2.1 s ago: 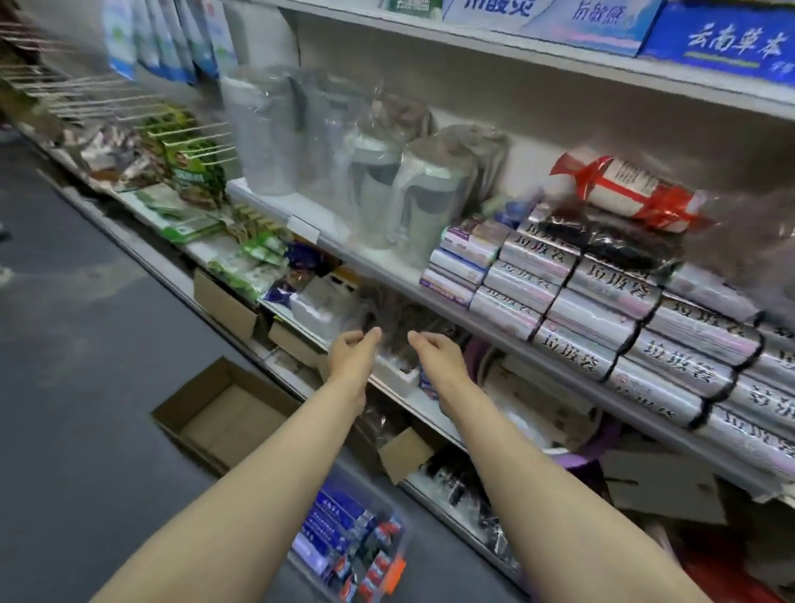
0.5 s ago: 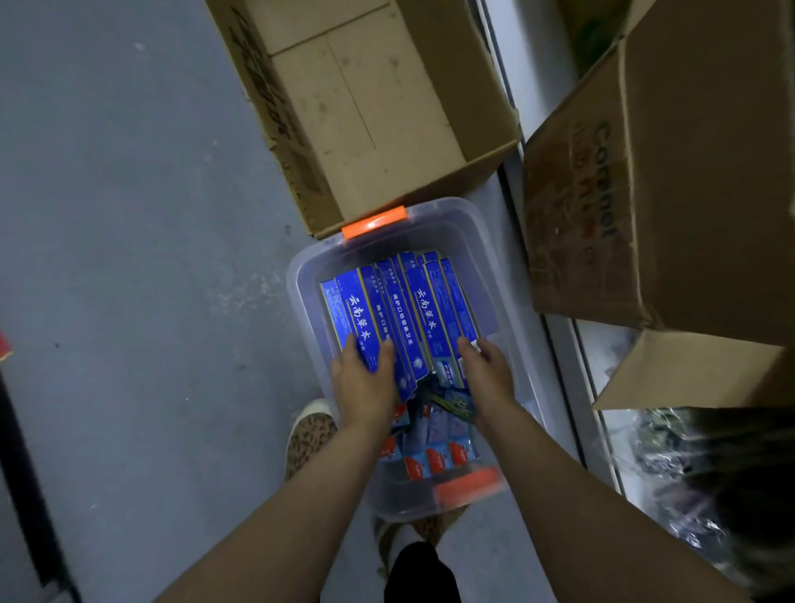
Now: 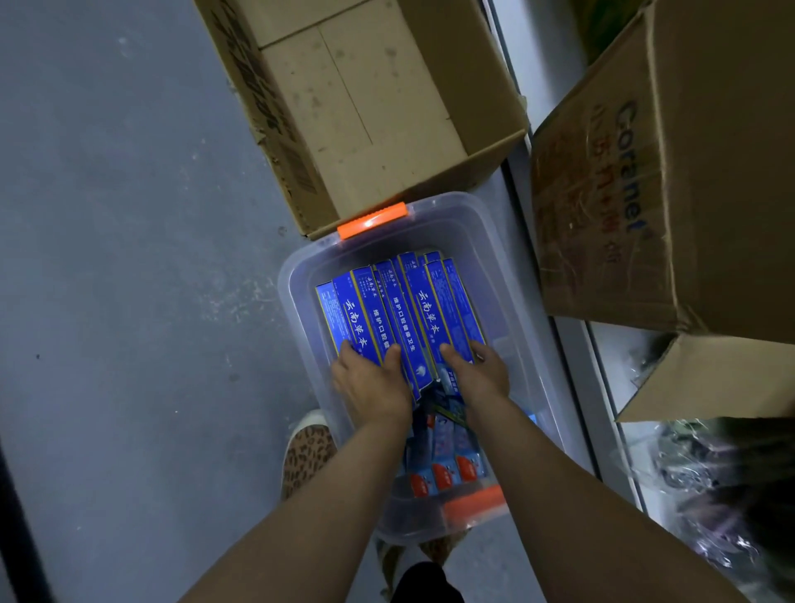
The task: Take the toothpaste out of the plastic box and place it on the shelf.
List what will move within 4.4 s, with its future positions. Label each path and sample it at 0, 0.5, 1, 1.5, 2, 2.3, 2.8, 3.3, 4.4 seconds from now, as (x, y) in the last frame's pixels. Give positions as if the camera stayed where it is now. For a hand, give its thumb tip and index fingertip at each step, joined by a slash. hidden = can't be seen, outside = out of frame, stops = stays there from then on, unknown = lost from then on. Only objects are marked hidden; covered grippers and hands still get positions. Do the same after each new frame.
blue toothpaste box: (360, 326) (369, 338) (286, 261) hidden hidden hidden hidden hidden hidden
blue toothpaste box: (431, 321) (441, 322) (737, 265) hidden hidden hidden hidden hidden hidden
left hand: (393, 344)/(351, 343) (406, 335)/(381, 353) (482, 215)/(426, 273) unknown
right hand: (441, 345)/(469, 343) (442, 354)/(450, 367) outside/(696, 466) unknown

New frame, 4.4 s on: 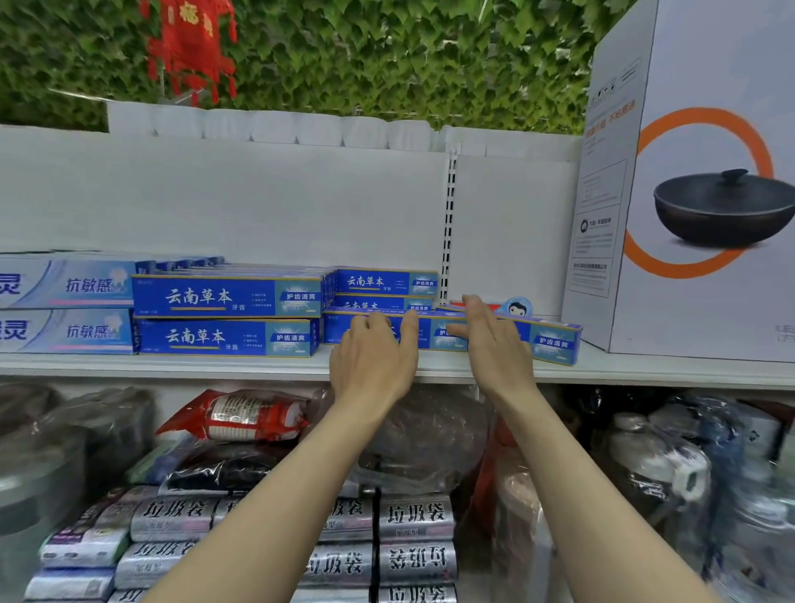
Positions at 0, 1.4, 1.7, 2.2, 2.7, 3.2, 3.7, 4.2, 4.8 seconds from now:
blue toothpaste box: (515, 336) (524, 292) (435, 321) (397, 335) (385, 325) (393, 330) (393, 330) hidden hidden
left hand: (409, 310)/(389, 329) (457, 315)/(449, 325) (410, 318)/(398, 323) (393, 329)/(380, 339) (401, 308)/(371, 321) (384, 270)/(374, 299) (129, 300)/(164, 323) outside outside
right hand: (473, 301)/(457, 297) (572, 309)/(583, 294) (504, 324)/(506, 303) (459, 318)/(462, 297) (432, 300)/(423, 297) (440, 276)/(423, 300) (208, 276)/(195, 294) outside outside

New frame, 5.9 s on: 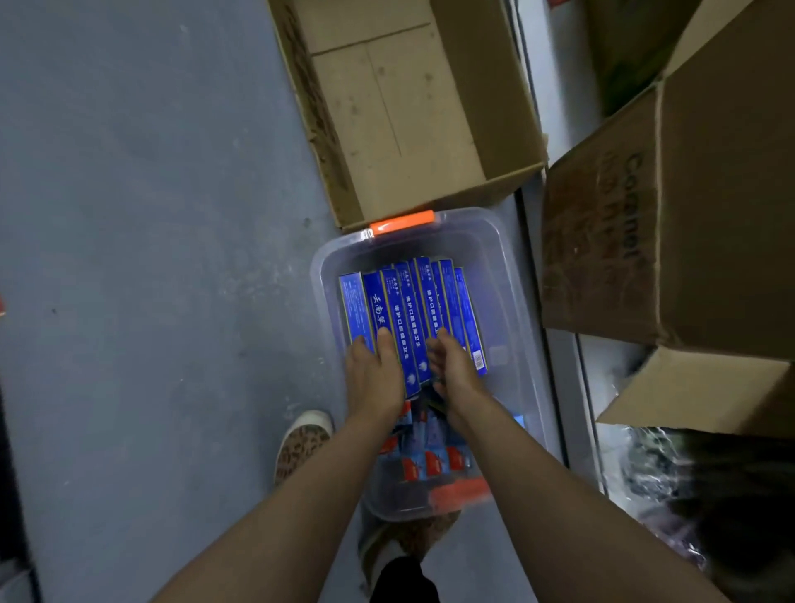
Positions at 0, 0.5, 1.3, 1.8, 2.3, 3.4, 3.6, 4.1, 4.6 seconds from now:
blue toothpaste box with green end: (359, 321) (365, 321) (388, 328) (398, 332) (435, 341) hidden hidden hidden hidden
blue toothpaste box: (381, 321) (381, 321) (415, 318) (448, 311) (702, 286) hidden hidden hidden hidden
left hand: (383, 319)/(375, 334) (387, 324)/(362, 329) (388, 333)/(378, 328) (417, 334)/(417, 342) (512, 347)/(498, 333) unknown
right hand: (436, 339)/(419, 351) (436, 341)/(422, 351) (423, 327)/(417, 334) (457, 331)/(449, 337) (698, 360)/(631, 357) unknown

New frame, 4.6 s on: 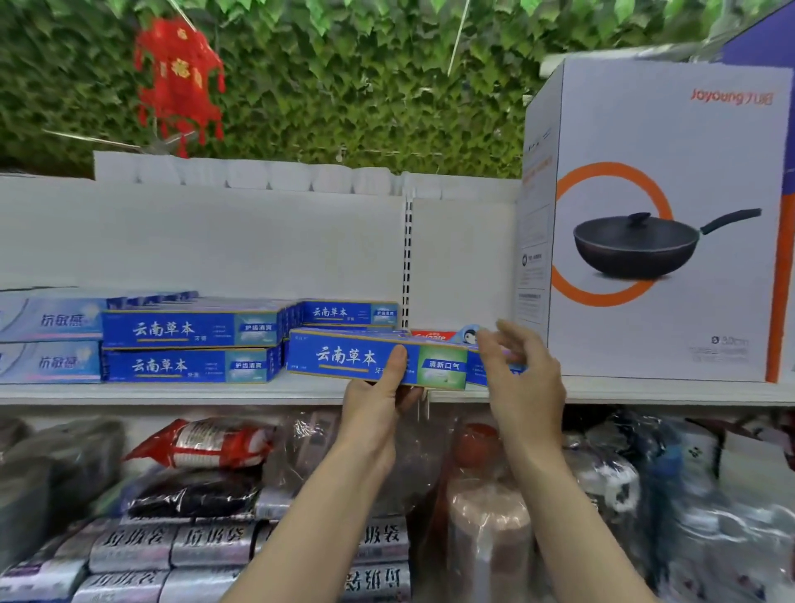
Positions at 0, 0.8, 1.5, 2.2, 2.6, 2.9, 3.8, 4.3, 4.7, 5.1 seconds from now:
blue toothpaste box with green end: (376, 358) (353, 361) (346, 355) (344, 356) (344, 356) (344, 356) hidden hidden hidden hidden
blue toothpaste box: (472, 363) (475, 363) (475, 363) (469, 363) (487, 325) (378, 363) (349, 361) stops
left hand: (403, 348)/(408, 351) (340, 353)/(338, 367) (360, 339)/(355, 358) (436, 349)/(436, 364) (420, 354)/(411, 353) (354, 355)/(344, 353) (330, 353)/(318, 359) (329, 329)/(321, 341) (339, 320)/(341, 296) (368, 318)/(339, 322)
right hand: (483, 336)/(500, 320) (430, 349)/(438, 331) (412, 345)/(412, 331) (510, 373)/(511, 347) (540, 353)/(549, 338) (430, 363)/(432, 343) (403, 348)/(400, 334) (400, 335)/(394, 338) (395, 315)/(390, 314) (380, 309)/(380, 308)

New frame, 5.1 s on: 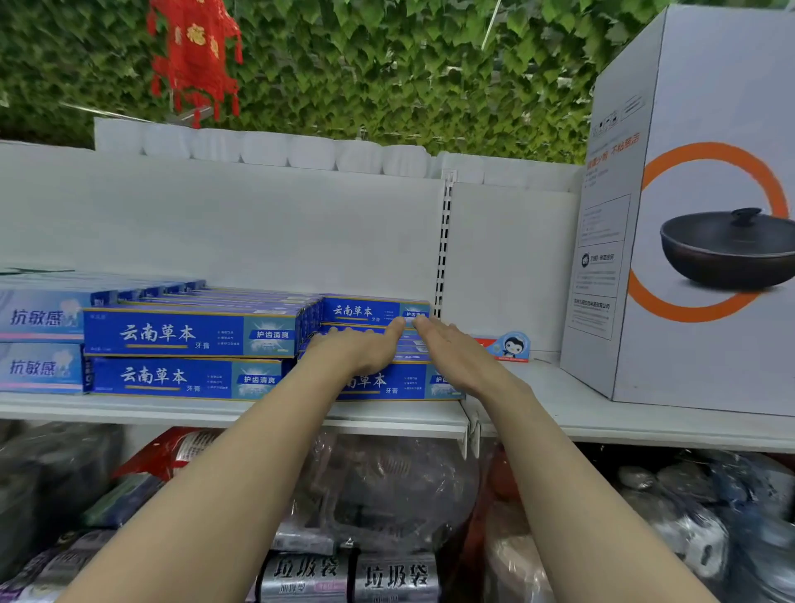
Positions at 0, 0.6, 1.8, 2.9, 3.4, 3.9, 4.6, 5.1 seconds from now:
left hand: (402, 323)/(364, 325) (407, 322)/(376, 333) (396, 327)/(391, 346) (374, 351)/(354, 361) (379, 318)/(363, 308) (385, 327)/(347, 334) (376, 334)/(348, 339) (383, 321)/(349, 325)
right hand: (418, 315)/(415, 312) (418, 318)/(420, 335) (470, 319)/(444, 324) (420, 350)/(415, 338) (428, 325)/(414, 333) (425, 325)/(418, 344) (413, 331)/(415, 350) (401, 316)/(409, 337)

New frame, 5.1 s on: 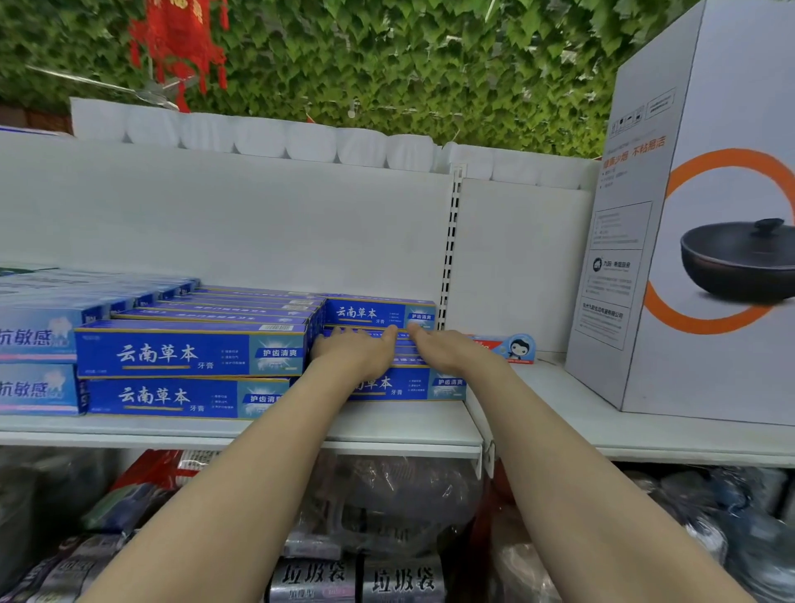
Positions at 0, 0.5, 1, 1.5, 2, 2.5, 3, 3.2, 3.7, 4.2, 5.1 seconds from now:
left hand: (390, 327)/(354, 328) (399, 325)/(370, 355) (398, 322)/(369, 316) (405, 377)/(371, 362) (403, 372)/(371, 350) (403, 332)/(373, 330) (396, 341)/(368, 356) (399, 340)/(367, 352) (375, 336)/(370, 352) outside outside
right hand: (409, 323)/(415, 341) (418, 318)/(426, 348) (444, 315)/(429, 319) (426, 369)/(420, 364) (421, 368)/(420, 358) (444, 332)/(432, 327) (421, 317)/(423, 325) (407, 315)/(417, 324) (427, 310)/(429, 338) outside outside

